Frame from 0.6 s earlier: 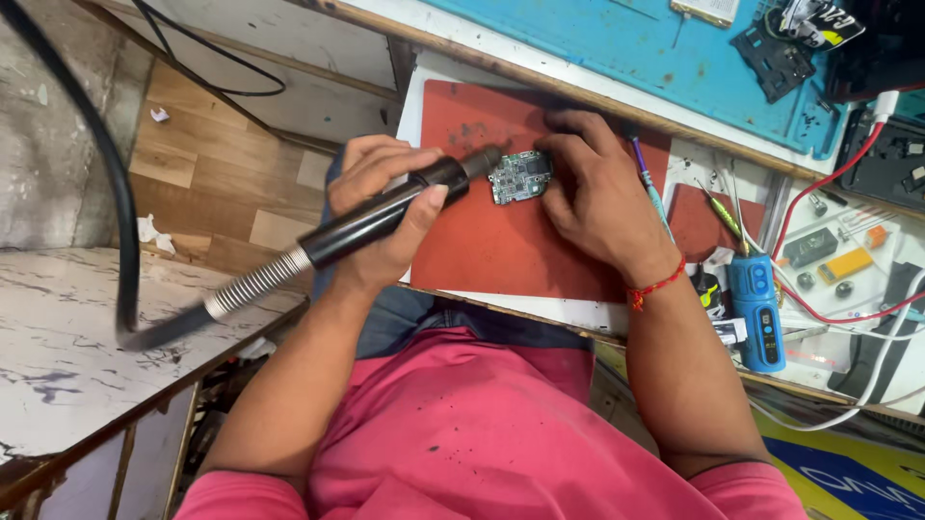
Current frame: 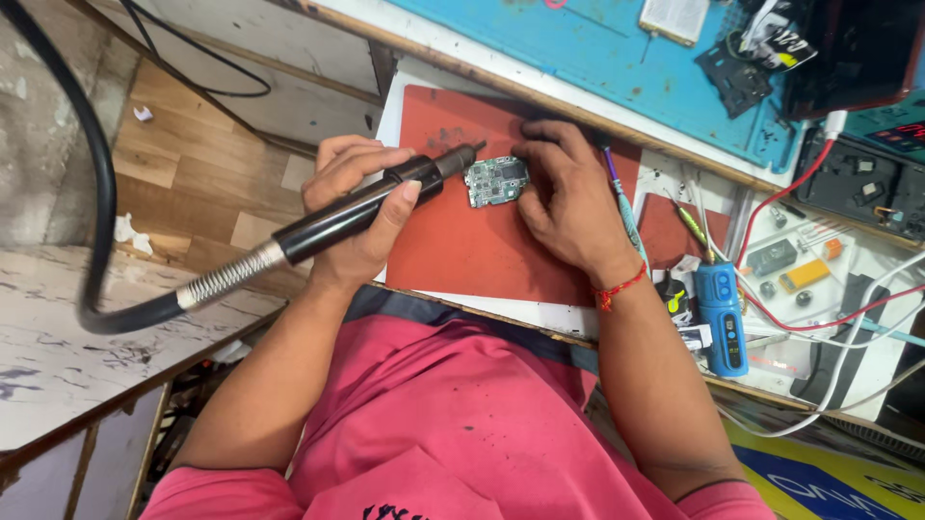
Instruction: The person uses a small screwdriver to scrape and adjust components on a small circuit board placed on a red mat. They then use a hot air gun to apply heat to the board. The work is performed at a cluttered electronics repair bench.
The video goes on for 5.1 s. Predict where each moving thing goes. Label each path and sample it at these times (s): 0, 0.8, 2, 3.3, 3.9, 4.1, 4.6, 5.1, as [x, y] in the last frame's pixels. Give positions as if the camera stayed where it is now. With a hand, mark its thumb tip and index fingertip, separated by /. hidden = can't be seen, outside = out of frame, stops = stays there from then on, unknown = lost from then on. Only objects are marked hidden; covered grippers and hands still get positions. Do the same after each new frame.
black hot air gun: [347, 218] [348, 212] [347, 233] [360, 218] [357, 231] [360, 233] [349, 214] [344, 205]
left hand: [424, 196]/[412, 171] [433, 207]/[422, 169] [427, 206]/[422, 172] [439, 209]/[430, 168] [433, 213]/[426, 175] [432, 215]/[424, 177] [430, 202]/[423, 164] [427, 191]/[420, 153]
right hand: [533, 188]/[519, 150] [521, 178]/[519, 135] [527, 194]/[521, 150] [541, 176]/[532, 130] [529, 185]/[523, 146] [526, 185]/[519, 141] [530, 176]/[521, 129] [530, 175]/[522, 130]

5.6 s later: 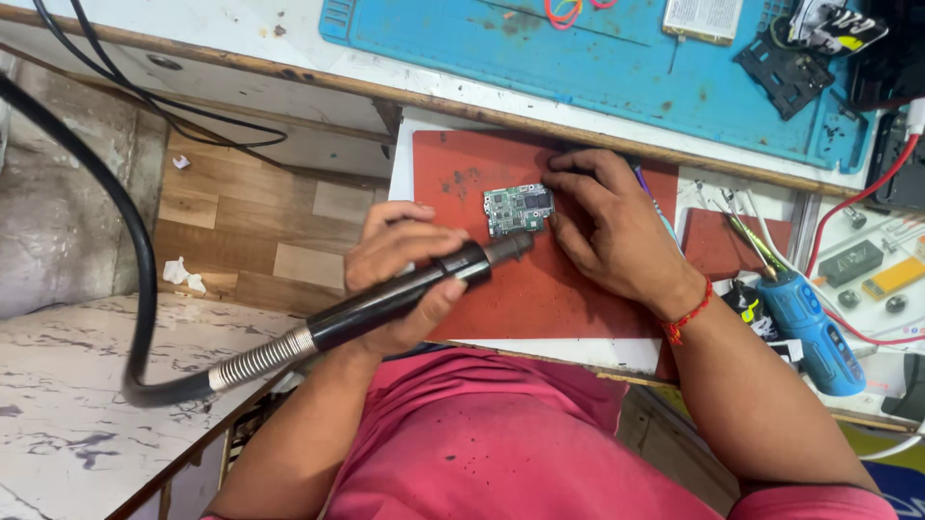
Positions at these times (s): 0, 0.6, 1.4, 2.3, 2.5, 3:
black hot air gun: [386, 302] [388, 286] [371, 270] [388, 289] [396, 296] [375, 277]

